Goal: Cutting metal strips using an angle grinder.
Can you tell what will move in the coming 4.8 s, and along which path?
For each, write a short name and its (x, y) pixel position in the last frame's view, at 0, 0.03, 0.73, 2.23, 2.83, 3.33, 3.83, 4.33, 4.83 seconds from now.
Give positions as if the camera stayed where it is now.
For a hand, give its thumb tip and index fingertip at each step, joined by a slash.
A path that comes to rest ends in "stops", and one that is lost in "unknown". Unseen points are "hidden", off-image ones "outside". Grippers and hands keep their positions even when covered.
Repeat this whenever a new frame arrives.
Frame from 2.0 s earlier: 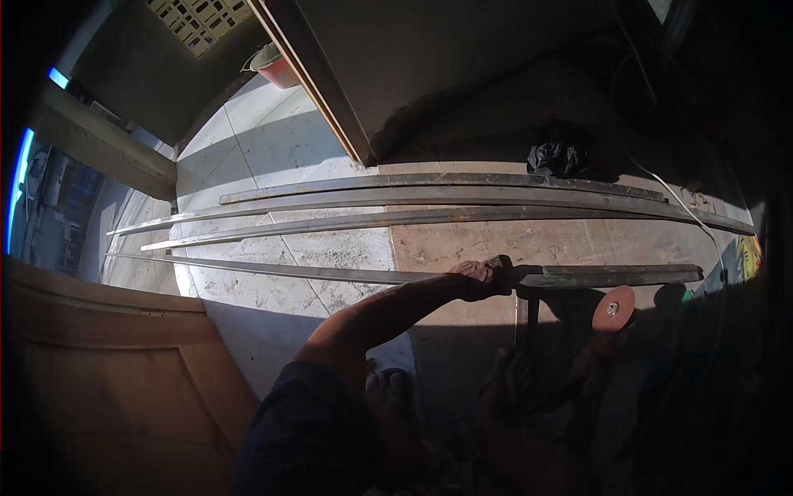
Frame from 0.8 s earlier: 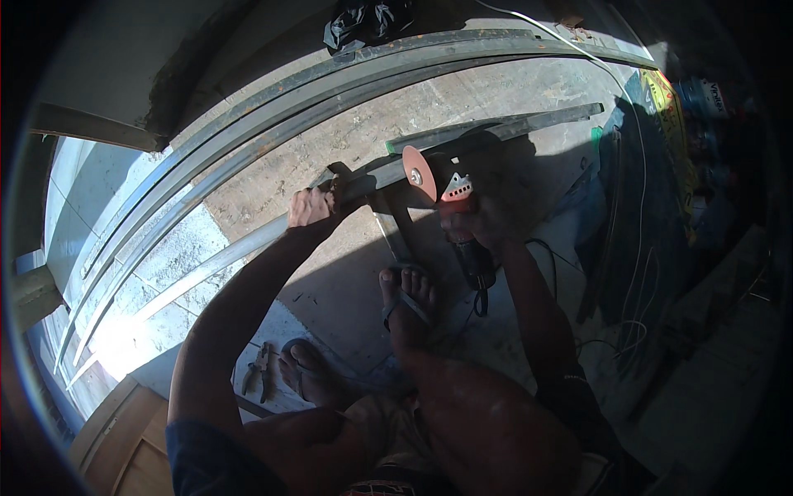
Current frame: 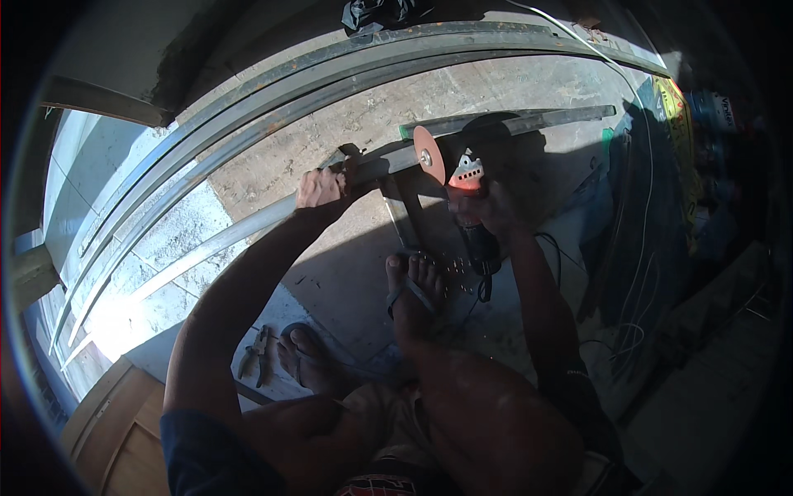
right hand: (452, 206)/(456, 189) (452, 206)/(456, 189) (451, 200)/(453, 188) (462, 189)/(471, 183) (462, 190)/(473, 183) (461, 191)/(471, 184) (459, 195)/(474, 185) (460, 197)/(466, 188) (459, 196)/(474, 188)

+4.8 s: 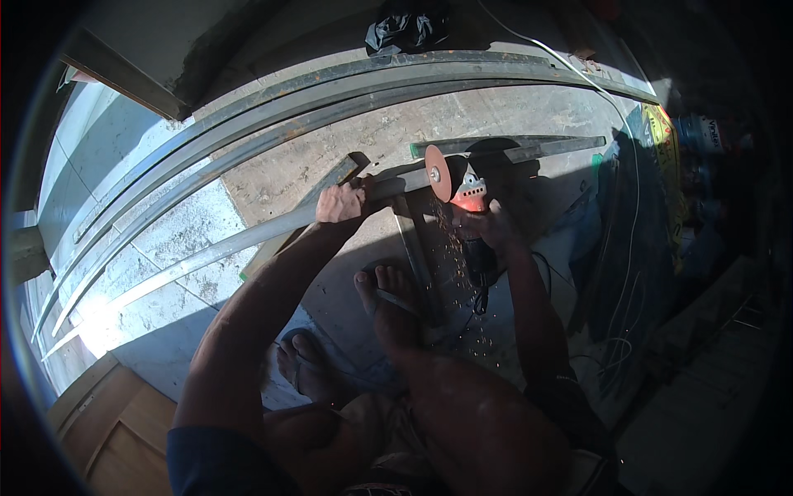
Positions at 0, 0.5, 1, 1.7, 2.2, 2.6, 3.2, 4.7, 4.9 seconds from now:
red and black angle grinder: (468, 198) (468, 198) (471, 208) (481, 223) (504, 236) (489, 216) stops
long silver square metal tube: (306, 217) (306, 216) (304, 216) (320, 206) (316, 255) stops
left hand: (357, 188)/(347, 183) (358, 188)/(347, 182) (353, 188)/(342, 183) (295, 223)/(285, 230) (286, 268)/(275, 259) (285, 271)/(278, 257) (280, 272)/(275, 256) (270, 270)/(276, 252) (273, 269)/(283, 251)
right hand: (461, 212)/(473, 206) (462, 213)/(469, 206) (459, 227)/(462, 213) (467, 243)/(469, 224) (509, 259)/(501, 235) (502, 249)/(495, 225) (500, 247)/(499, 227) (492, 248)/(498, 215) (492, 257)/(491, 225)

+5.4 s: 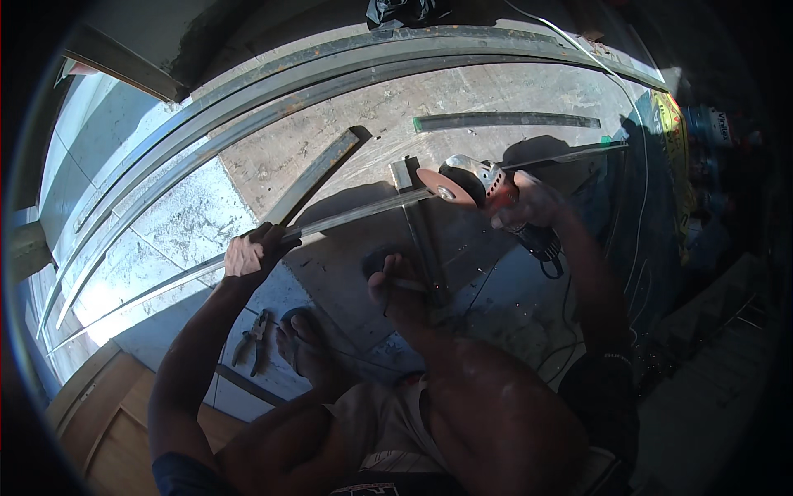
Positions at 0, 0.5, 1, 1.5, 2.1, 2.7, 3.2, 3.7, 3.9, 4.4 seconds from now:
red and black angle grinder: (491, 192) (492, 197) (490, 195) (489, 195) (488, 194) (513, 206) (518, 234) (520, 224) (520, 222) (526, 220)
long silver square metal tube: (311, 228) (311, 229) (311, 228) (312, 229) (311, 229) (315, 240) (361, 206) stops
left hand: (268, 245)/(279, 226) (271, 245)/(270, 231) (267, 245)/(276, 227) (263, 244)/(272, 226) (270, 244)/(280, 225) (314, 247)/(289, 252) (351, 212)/(328, 207) (365, 221)/(348, 212) (366, 222)/(342, 210) (372, 226)/(348, 211)
right hand: (495, 224)/(499, 195) (496, 230)/(497, 210) (493, 231)/(495, 204) (490, 231)/(490, 202) (489, 232)/(489, 199) (509, 239)/(506, 211) (506, 252)/(510, 233) (508, 238)/(511, 219) (509, 237)/(511, 218) (515, 237)/(517, 216)

